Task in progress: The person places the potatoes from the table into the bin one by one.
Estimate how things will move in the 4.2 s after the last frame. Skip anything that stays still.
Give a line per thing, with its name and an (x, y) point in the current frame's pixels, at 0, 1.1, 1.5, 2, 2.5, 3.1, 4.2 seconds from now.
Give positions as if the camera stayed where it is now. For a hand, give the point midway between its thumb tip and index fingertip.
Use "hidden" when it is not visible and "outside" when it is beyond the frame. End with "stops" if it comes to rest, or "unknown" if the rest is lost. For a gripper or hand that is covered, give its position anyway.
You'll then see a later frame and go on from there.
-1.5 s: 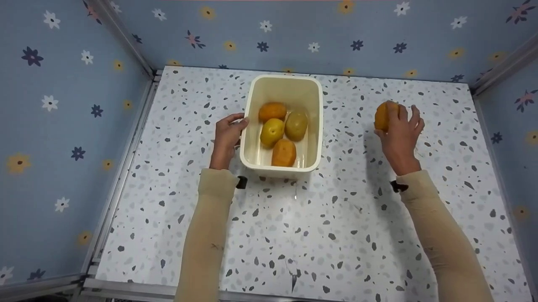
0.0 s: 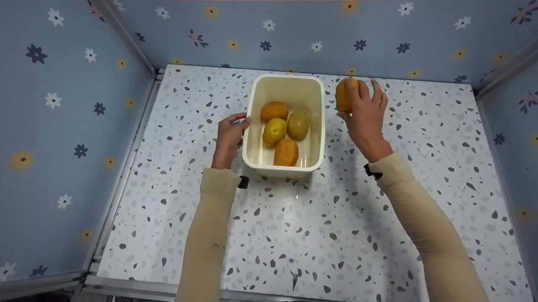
orange-brown potato: (346, 96) (315, 95) (304, 99) (296, 100) (289, 101) (284, 101) (267, 111)
right hand: (335, 93) (304, 94) (293, 98) (286, 100) (279, 100) (275, 101) (257, 108)

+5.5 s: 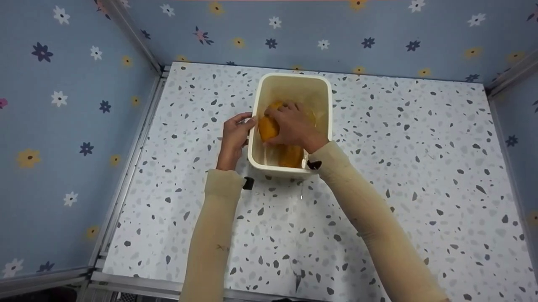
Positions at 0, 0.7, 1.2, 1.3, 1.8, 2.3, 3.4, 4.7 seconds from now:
orange-brown potato: (268, 128) (270, 159) stops
right hand: (258, 126) (260, 122) (262, 116) (262, 113) (266, 107) (269, 102) (324, 97) (360, 121)

